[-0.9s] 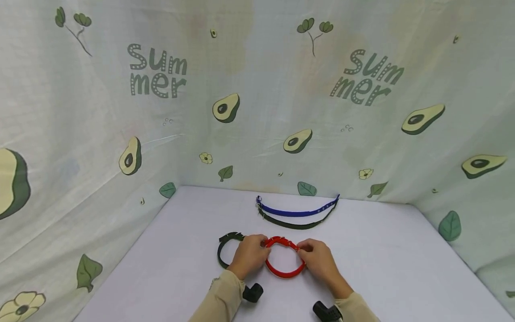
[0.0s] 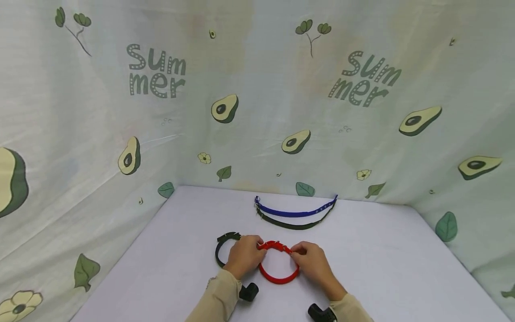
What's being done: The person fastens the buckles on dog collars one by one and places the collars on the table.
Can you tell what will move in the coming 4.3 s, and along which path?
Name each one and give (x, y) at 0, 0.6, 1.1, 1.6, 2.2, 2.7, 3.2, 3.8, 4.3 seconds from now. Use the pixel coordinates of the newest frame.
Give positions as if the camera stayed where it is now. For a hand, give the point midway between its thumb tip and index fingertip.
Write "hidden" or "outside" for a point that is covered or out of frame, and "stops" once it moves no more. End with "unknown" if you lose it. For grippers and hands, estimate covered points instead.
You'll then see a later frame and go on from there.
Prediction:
left hand: (266, 253) (265, 251) (265, 242) (269, 234) (274, 227) stops
right hand: (294, 257) (293, 256) (305, 246) (320, 230) (320, 223) (320, 222) (322, 226) stops

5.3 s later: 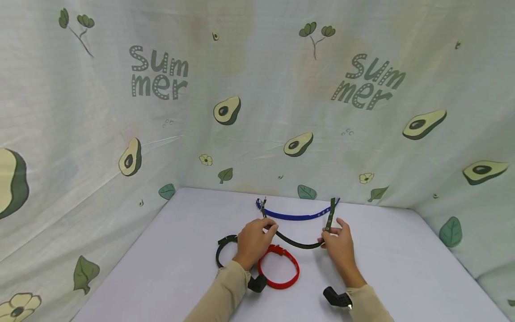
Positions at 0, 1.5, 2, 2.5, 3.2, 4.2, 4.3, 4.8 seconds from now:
left hand: (278, 228) (276, 224) (275, 219) (276, 219) (274, 218) (285, 221) stops
right hand: (335, 227) (323, 232) (321, 233) (317, 235) (309, 240) (297, 238) stops

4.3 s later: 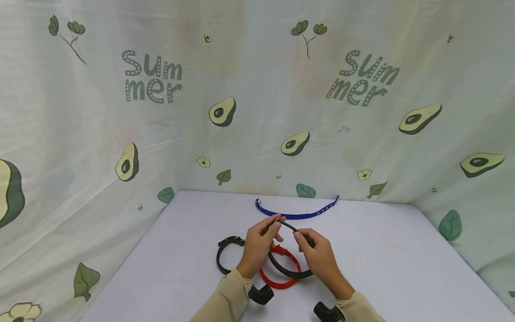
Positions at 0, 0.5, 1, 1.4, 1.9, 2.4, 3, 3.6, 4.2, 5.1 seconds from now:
dark green dog collar: (291, 250) (291, 250) (293, 253) (295, 256) (292, 251) (293, 254) (290, 254) (288, 254) (285, 255) (281, 253)
left hand: (282, 220) (283, 224) (284, 224) (289, 226) (279, 216) (294, 232) (296, 237) (296, 235) (297, 234) (292, 230)
right hand: (297, 237) (294, 240) (293, 239) (292, 234) (297, 240) (302, 241) (305, 230) (315, 217) (308, 232) (302, 234)

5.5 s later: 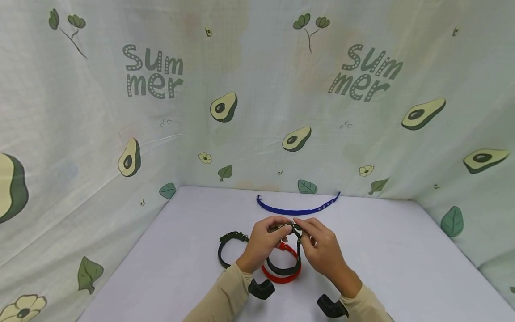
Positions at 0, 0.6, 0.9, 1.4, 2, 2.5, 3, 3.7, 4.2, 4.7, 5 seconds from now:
dark green dog collar: (283, 250) (289, 255) (291, 253) (296, 248) (297, 246) (296, 246) (297, 248) (291, 250) stops
left hand: (293, 228) (291, 226) (291, 225) (283, 215) (293, 223) (300, 230) stops

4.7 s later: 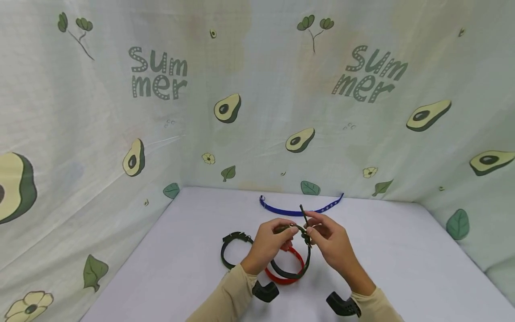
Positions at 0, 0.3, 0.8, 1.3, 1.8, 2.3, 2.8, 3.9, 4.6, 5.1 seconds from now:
dark green dog collar: (290, 252) (292, 251) (292, 249) (290, 251) (290, 247) (290, 249) (289, 248) (288, 244) (302, 246) (311, 246)
left hand: (300, 231) (301, 230) (300, 229) (299, 231) (301, 230) (301, 230) (296, 226) (283, 221) (293, 228) (300, 235)
right hand: (309, 224) (311, 222) (311, 226) (309, 229) (311, 229) (311, 232) (307, 229) (304, 241) (318, 235) (325, 234)

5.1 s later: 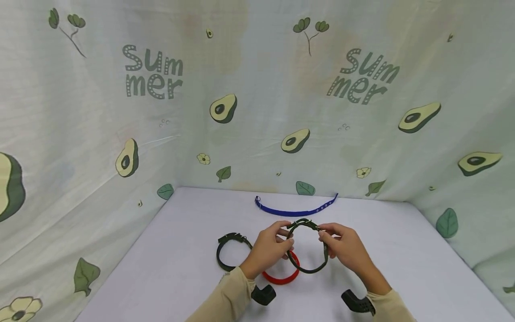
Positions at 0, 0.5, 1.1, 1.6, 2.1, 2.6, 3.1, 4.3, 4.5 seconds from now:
dark green dog collar: (307, 246) (314, 250) (319, 260) (320, 263) (321, 266) stops
left hand: (296, 235) (303, 246) (310, 263) (311, 267) (311, 271) (308, 266) (283, 238) (274, 217) (273, 215)
right hand: (321, 234) (326, 237) (329, 248) (329, 249) (330, 254) (330, 255) (332, 240) (324, 215) (320, 215)

